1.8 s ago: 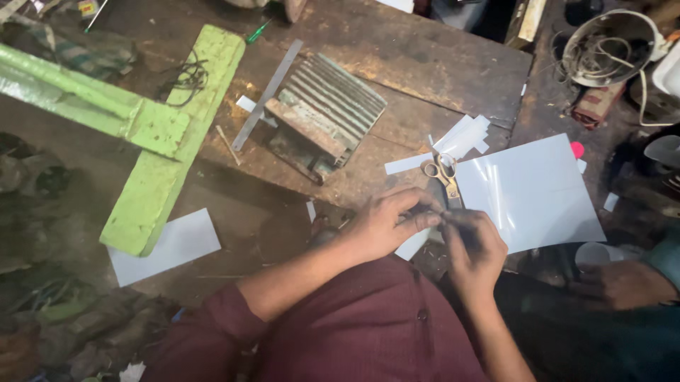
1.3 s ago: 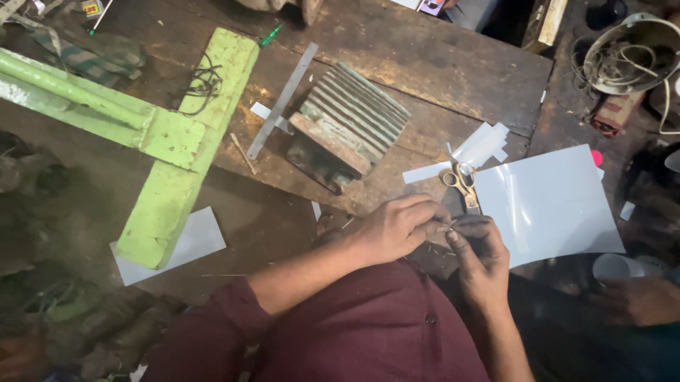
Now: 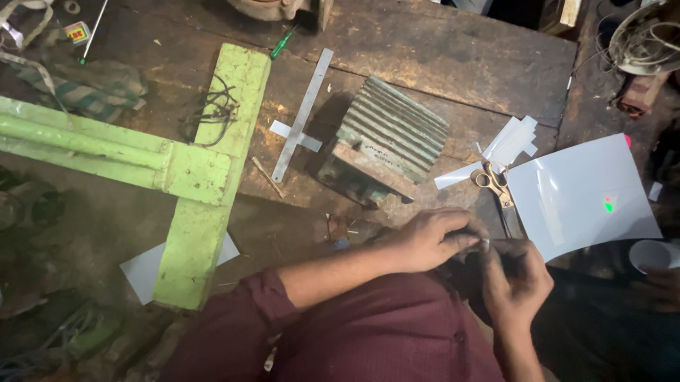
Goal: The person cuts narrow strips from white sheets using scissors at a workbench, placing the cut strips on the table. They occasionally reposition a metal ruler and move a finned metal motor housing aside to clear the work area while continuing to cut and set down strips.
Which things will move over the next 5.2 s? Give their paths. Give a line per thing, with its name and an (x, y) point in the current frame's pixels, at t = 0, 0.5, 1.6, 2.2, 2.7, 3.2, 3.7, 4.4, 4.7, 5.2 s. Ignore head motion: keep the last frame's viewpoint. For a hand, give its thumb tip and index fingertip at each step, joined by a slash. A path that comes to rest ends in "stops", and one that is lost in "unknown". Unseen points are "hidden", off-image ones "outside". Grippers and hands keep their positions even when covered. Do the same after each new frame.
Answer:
gold-handled scissors: (503, 197) (503, 197) (477, 226) (483, 215) (491, 238) (506, 247) (512, 239) (473, 230) (478, 219) (477, 209)
narrow white plastic strip: (484, 244) (463, 247) (429, 191) (429, 192) (444, 209) (463, 228) (474, 219) (429, 184) (431, 186) (425, 183)
left hand: (475, 241)/(480, 232) (465, 244)/(463, 234) (432, 231)/(445, 208) (437, 222)/(444, 211) (453, 222)/(460, 219) (466, 216)/(461, 208) (475, 217)/(473, 209) (429, 226)/(445, 202) (429, 221)/(450, 200) (433, 218)/(445, 206)
right hand: (487, 243)/(494, 247) (476, 259)/(480, 254) (469, 213)/(470, 198) (461, 202)/(468, 191) (474, 219)/(457, 221) (474, 227)/(476, 223) (480, 219)/(486, 222) (457, 212)/(459, 200) (460, 203)/(465, 190) (464, 207)/(467, 185)

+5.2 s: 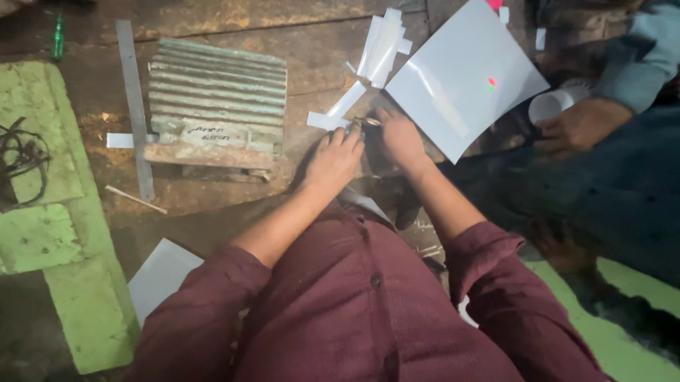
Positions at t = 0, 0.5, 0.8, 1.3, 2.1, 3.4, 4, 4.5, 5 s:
gold-handled scissors: (387, 128) (394, 117) stops
narrow white plastic strip: (330, 123) (345, 129) (315, 162) (269, 137) (271, 133) hidden hidden hidden hidden
narrow white plastic strip: (346, 100) (346, 100) (346, 100) (346, 100) (346, 100) (345, 123) (303, 199) (315, 220) (357, 196)
left hand: (353, 155)/(359, 138) (334, 130)/(334, 117) (302, 163)/(297, 158) (257, 237)/(234, 233) (248, 241)/(222, 232) (146, 168)/(123, 164) (310, 193)/(311, 181) (322, 189)/(324, 182) (343, 175)/(339, 167)
right hand: (379, 129)/(373, 106) (353, 153)/(356, 121) (326, 173)/(317, 150) (263, 141)/(259, 127) (267, 140)/(266, 123) (334, 182)/(336, 146) (326, 202)/(328, 189) (336, 200)/(343, 193) (355, 185)/(356, 177)

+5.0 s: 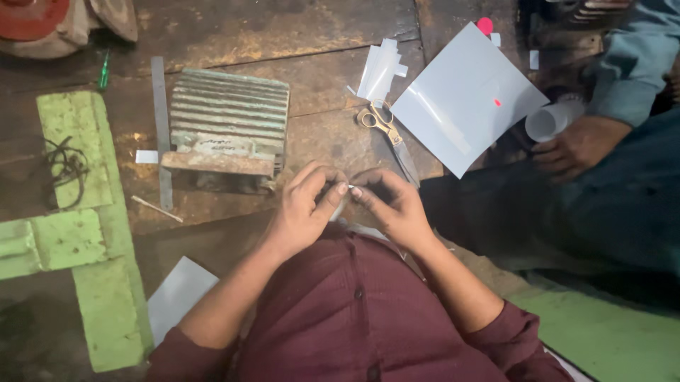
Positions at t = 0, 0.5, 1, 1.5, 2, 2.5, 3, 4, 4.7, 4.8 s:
gold-handled scissors: (393, 136) (393, 136) (393, 136) (393, 136) (393, 136) (388, 135) (384, 151) (417, 165) (396, 163) (396, 164)
narrow white plastic strip: (344, 198) (349, 182) (368, 187) (365, 206) (371, 207) (327, 145) (330, 144) (374, 152) (340, 143) (341, 143)
left hand: (342, 187)/(340, 180) (343, 185)/(328, 162) (354, 184)/(352, 173) (362, 177)/(359, 165) (373, 175)/(370, 166) (349, 169)/(351, 155) (354, 173)/(359, 144) (369, 156)/(365, 147) (356, 178)/(366, 152) (357, 179)/(366, 154)
right hand: (355, 197)/(356, 189) (361, 182)/(360, 167) (377, 191)/(373, 178) (374, 174)/(375, 166) (382, 174)/(386, 169) (376, 136)/(382, 115) (369, 146)/(366, 132) (386, 159)/(389, 155) (380, 158)/(381, 148) (379, 160)/(377, 149)

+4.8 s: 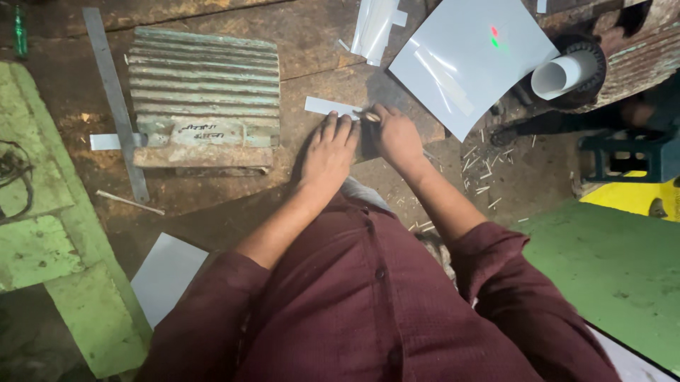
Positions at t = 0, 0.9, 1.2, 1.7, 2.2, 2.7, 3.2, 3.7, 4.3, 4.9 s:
gold-handled scissors: (391, 127) (397, 105) stops
narrow white plastic strip: (333, 108) (348, 125) (313, 152) (258, 131) (255, 127) (252, 123) (251, 126) hidden hidden hidden
narrow white plastic strip: hidden hidden hidden hidden hidden hidden hidden hidden (372, 41) (338, 121)
left hand: (348, 145)/(357, 116) (340, 124)/(338, 109) (295, 164)/(292, 154) (246, 234)/(238, 228) (244, 237)/(234, 233) (242, 240)/(232, 237) (206, 230)/(199, 226) (124, 158)/(120, 144) (168, 143)/(155, 125) (233, 159)/(226, 142)
right hand: (370, 123)/(368, 110) (353, 142)/(356, 113) (323, 165)/(316, 140) (243, 132)/(240, 112) (230, 123)/(232, 120) (247, 131)/(250, 115) (249, 134)/(249, 113) (271, 136)/(259, 124) (349, 65)/(365, 42) (338, 169)/(343, 146)

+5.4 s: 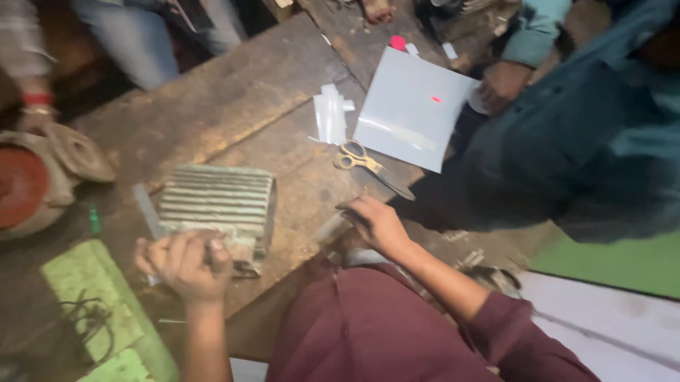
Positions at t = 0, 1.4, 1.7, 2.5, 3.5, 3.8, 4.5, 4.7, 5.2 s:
gold-handled scissors: (371, 164) (371, 164) (371, 164) (371, 164) (371, 164) (371, 164) (378, 188) (368, 173) (372, 166)
narrow white plastic strip: (334, 226) (346, 261) (362, 235) (361, 233) (361, 230) (366, 226) (327, 191) (328, 190) (324, 199)
left hand: (213, 235)/(212, 235) (335, 242)/(333, 233) (351, 226)/(347, 218) (360, 243)/(342, 224) (356, 234)/(353, 226) (360, 227)/(355, 219) (355, 209)/(349, 186) (355, 208)/(349, 185) (350, 200)/(356, 182)
right hand: (345, 232)/(341, 209) (356, 242)/(356, 227) (371, 220)/(364, 212) (380, 217)/(380, 209) (365, 232)/(366, 226) (373, 232)/(372, 225) (362, 187)/(355, 172) (354, 176)/(351, 165) (350, 161)/(352, 151)

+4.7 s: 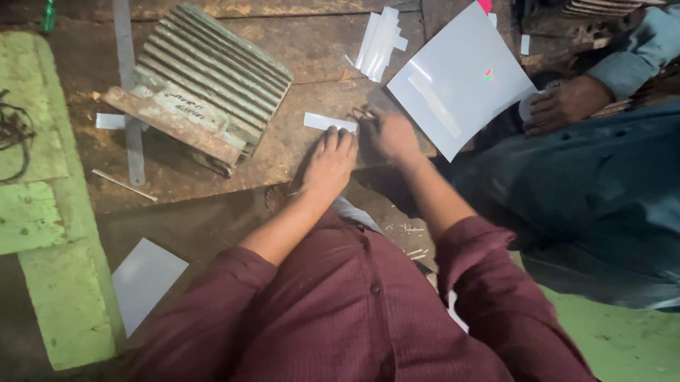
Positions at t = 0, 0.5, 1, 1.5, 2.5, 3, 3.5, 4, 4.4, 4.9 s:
gold-handled scissors: (380, 125) (389, 120) (410, 148) (379, 129) (382, 114) (383, 123) stops
narrow white plastic strip: (330, 123) (322, 130) (368, 151) (326, 118) (321, 120) (296, 153) (263, 154) (233, 154) (245, 151) (235, 150)
left hand: (348, 155)/(353, 129) (347, 145)/(362, 130) (368, 142)/(364, 134) (347, 148)/(348, 136) (344, 145)/(356, 132) (285, 152)/(278, 144) (241, 200)/(226, 182) (219, 216)/(205, 200) (157, 199)/(146, 192) (32, 83)/(72, 97)
right hand: (362, 122)/(365, 110) (367, 105)/(373, 96) (372, 145)/(381, 146) (364, 126)/(371, 109) (358, 103)/(373, 94) (303, 166)/(303, 140) (231, 144)/(230, 129) (226, 141)/(223, 136) (237, 155)/(240, 137) (233, 155)/(241, 136)

